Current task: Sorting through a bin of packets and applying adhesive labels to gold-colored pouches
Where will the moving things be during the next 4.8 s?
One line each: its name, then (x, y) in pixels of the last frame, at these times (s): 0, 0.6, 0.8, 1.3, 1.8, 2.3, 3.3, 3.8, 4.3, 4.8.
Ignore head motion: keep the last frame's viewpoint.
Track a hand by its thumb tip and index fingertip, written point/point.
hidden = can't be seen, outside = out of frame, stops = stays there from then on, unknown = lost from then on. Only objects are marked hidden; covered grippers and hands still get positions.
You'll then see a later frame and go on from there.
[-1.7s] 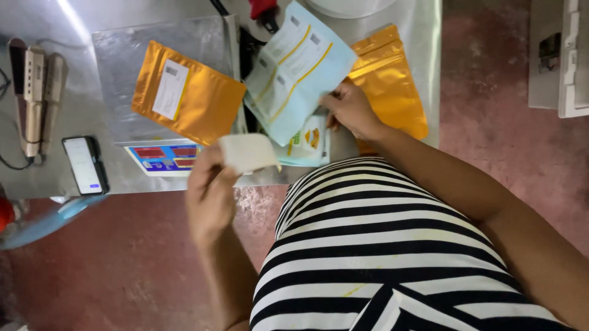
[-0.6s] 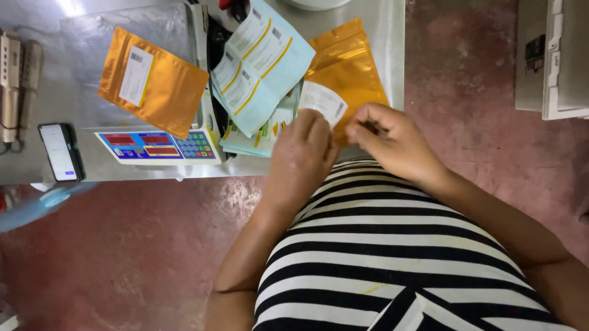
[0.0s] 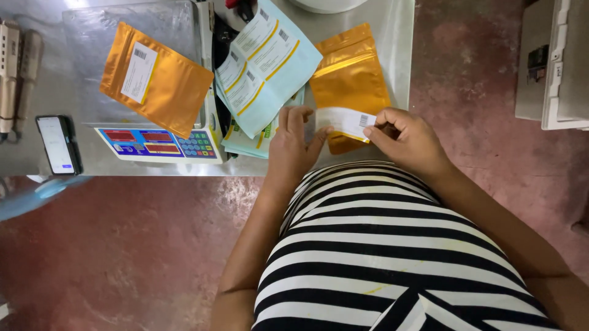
white barcode label: (346, 123) (349, 96) (349, 86) (347, 84) (346, 84) (346, 84) (348, 84) (343, 88) (349, 86) (356, 104)
gold foil pouch: (351, 97) (351, 97) (351, 97) (351, 97) (351, 97) (351, 97) (351, 97) (348, 106) (355, 104) (363, 112)
left hand: (330, 130)/(310, 114) (322, 98)/(320, 104) (323, 93)/(318, 101) (321, 88)/(316, 99) (321, 88)/(316, 98) (320, 88)/(315, 98) (325, 89)/(316, 91) (327, 91)/(317, 91) (327, 91)/(316, 92) (337, 103)/(327, 100)
right hand: (369, 130)/(376, 132) (374, 90)/(378, 93) (372, 79)/(377, 82) (369, 75)/(375, 81) (368, 75)/(374, 80) (368, 75)/(373, 80) (366, 76)/(379, 74) (352, 113)/(356, 73) (428, 112)/(438, 103) (434, 170)/(437, 173)

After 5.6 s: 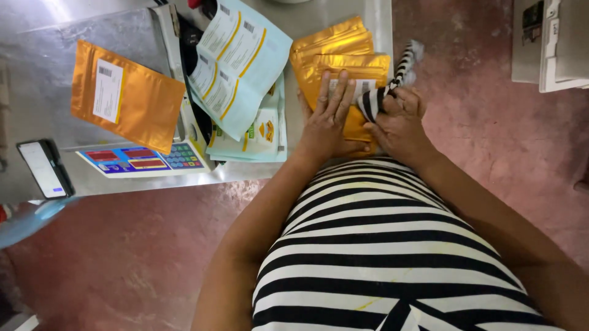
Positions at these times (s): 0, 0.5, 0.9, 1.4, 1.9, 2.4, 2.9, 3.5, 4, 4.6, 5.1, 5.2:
white barcode label: (357, 90) (354, 93) (353, 93) (355, 94) (342, 94) (338, 91) (345, 89) (350, 90) (111, 71) (124, 100) stops
gold foil pouch: (353, 103) (355, 104) (355, 103) (357, 103) (342, 105) (339, 101) (348, 103) (356, 103) (132, 88) (149, 110) stops
light blue label sheet: (238, 65) (238, 65) (238, 65) (238, 65) (238, 65) (238, 65) (238, 65) (238, 65) (238, 65) (235, 59) (246, 75) (244, 79)
white barcode label: (243, 46) (243, 46) (243, 46) (243, 46) (243, 46) (243, 46) (243, 46) (243, 46) (243, 46) (237, 40) (257, 64) (259, 69)
left hand: (365, 148)/(355, 83) (364, 148)/(356, 85) (361, 146)/(358, 86) (370, 153)/(353, 85) (352, 148)/(336, 89) (338, 144)/(318, 98) (333, 103)/(301, 65) (324, 105)/(293, 75) (109, 120)/(113, 125) (276, 104)/(244, 76) (268, 113)/(263, 90) (269, 117)/(265, 94)
right hand: (359, 124)/(373, 126) (362, 115)/(380, 117) (365, 116)/(377, 112) (422, 104)/(432, 112) (337, 134)/(340, 85) (334, 119)/(359, 61) (338, 122)/(371, 59) (373, 90)/(409, 38) (374, 86)/(380, 91) (382, 136)/(380, 140) (295, 63)/(295, 50) (289, 63)/(287, 55)

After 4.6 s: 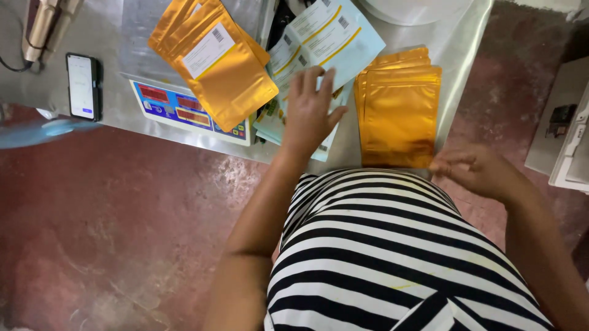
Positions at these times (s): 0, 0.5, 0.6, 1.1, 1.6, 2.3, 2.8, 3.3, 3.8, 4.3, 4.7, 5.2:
light blue label sheet: (324, 53) (321, 71) (321, 74) (318, 72) (319, 72) (330, 71) (321, 70) (324, 62) stops
white barcode label: (333, 38) (335, 66) (336, 70) (335, 68) (335, 70) (335, 78) (256, 84) (387, 117) (417, 124) (414, 125) (412, 121) (402, 119)
white barcode label: (290, 74) (292, 87) (293, 88) (287, 90) (288, 88) (286, 86) (285, 85) (292, 81) stops
left hand: (343, 107)/(330, 71) (326, 112)/(333, 91) (325, 117)/(332, 95) (349, 91)/(347, 87) (355, 94)/(346, 87) (327, 87)/(324, 85) (247, 104)/(247, 106) (381, 146)/(379, 135) (423, 165)/(417, 145) (385, 120)/(382, 103) (379, 122)/(377, 119) (381, 118)/(377, 121)
right hand: (434, 170)/(427, 172) (381, 77)/(384, 66) (372, 75)/(372, 67) (362, 82)/(365, 81) (360, 85)/(362, 78) (374, 77)/(376, 73) (368, 63)/(371, 58) (396, 140)/(388, 133) (429, 149)/(427, 135) (431, 142)/(426, 134) (428, 135)/(424, 132) (421, 131)/(422, 127)

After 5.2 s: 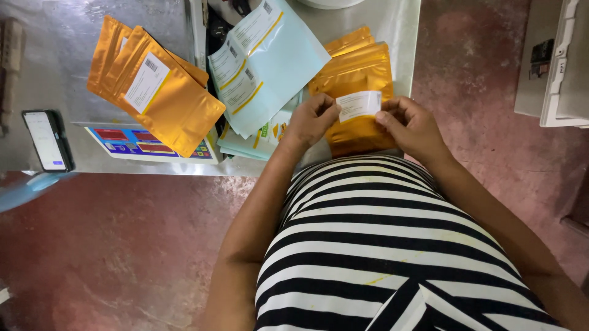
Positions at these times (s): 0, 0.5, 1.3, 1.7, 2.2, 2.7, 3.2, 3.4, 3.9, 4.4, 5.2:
gold foil pouch: (357, 92) (357, 92) (357, 92) (357, 92) (357, 92) (357, 92) (357, 92) (357, 92) (357, 92) (342, 122) (350, 126)
white barcode label: (359, 106) (359, 94) (356, 89) stops
left hand: (339, 108)/(336, 111) (332, 93)/(330, 96) (330, 90)/(325, 95) (331, 90)/(325, 95) (330, 90)/(325, 94) (332, 89)/(324, 95) (334, 89)/(327, 94) (334, 90)/(328, 94) (336, 90)/(325, 94) (338, 91)/(320, 88) (336, 107)/(347, 79)
right hand: (378, 114)/(380, 109) (387, 94)/(387, 94) (385, 84)/(384, 86) (387, 82)/(385, 84) (386, 82)/(386, 86) (385, 82)/(386, 85) (383, 83)/(387, 87) (382, 84)/(388, 86) (379, 88)/(390, 84) (346, 127)/(350, 90) (353, 134)/(355, 91)

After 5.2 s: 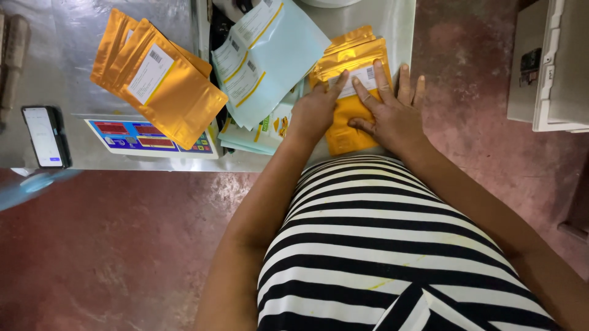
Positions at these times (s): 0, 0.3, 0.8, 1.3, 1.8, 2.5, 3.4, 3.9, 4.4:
gold foil pouch: (352, 101) (352, 102) (351, 104) (357, 100) (361, 103) (362, 100) (360, 104) (399, 89) (161, 76)
white barcode label: (353, 82) (353, 85) (351, 86) (354, 82) (370, 82) (368, 76) (354, 88) (397, 87) (139, 57)
left hand: (335, 102)/(346, 74) (325, 109)/(328, 80) (326, 126)/(332, 112) (340, 117)/(343, 99) (377, 69)/(359, 57) (363, 80)/(353, 77) (335, 128)/(336, 118) (351, 132)/(345, 111) (141, 106)/(153, 116)
right hand: (352, 124)/(354, 82) (348, 125)/(361, 76) (347, 127)/(370, 70) (347, 125)/(385, 60) (348, 124)/(391, 59) (347, 124)/(392, 59) (376, 106)/(390, 75) (425, 105)/(429, 103) (399, 96)/(389, 96)

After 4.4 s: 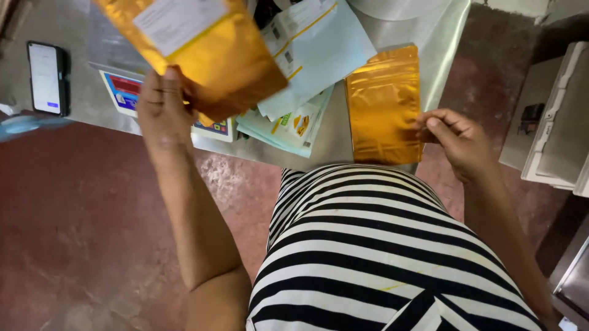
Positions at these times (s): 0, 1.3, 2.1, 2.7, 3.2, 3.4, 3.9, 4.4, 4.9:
gold foil pouch: (201, 46) (214, 72) stops
light blue label sheet: (311, 57) (361, 78) (394, 87) (308, 55) (304, 50) stops
white barcode label: (181, 20) (201, 56) stops
white barcode label: (283, 64) (322, 105) (329, 108) (270, 112) (376, 128) (391, 131) (395, 130) (386, 113) (381, 108)
left hand: (174, 71)/(184, 84) (352, 128)/(339, 115) (308, 111)/(305, 111) (257, 128)/(249, 130) (382, 154)/(374, 142) (401, 165)/(391, 140) (374, 119)/(366, 122) (365, 109)/(358, 112) (359, 102)/(348, 109)
right hand: (429, 121)/(418, 119) (343, 95)/(352, 86) (392, 100)/(395, 101) (327, 89)/(342, 72) (383, 134)/(379, 131) (404, 139)/(404, 134) (423, 127)/(425, 128) (417, 101)/(418, 101) (411, 95)/(413, 96)

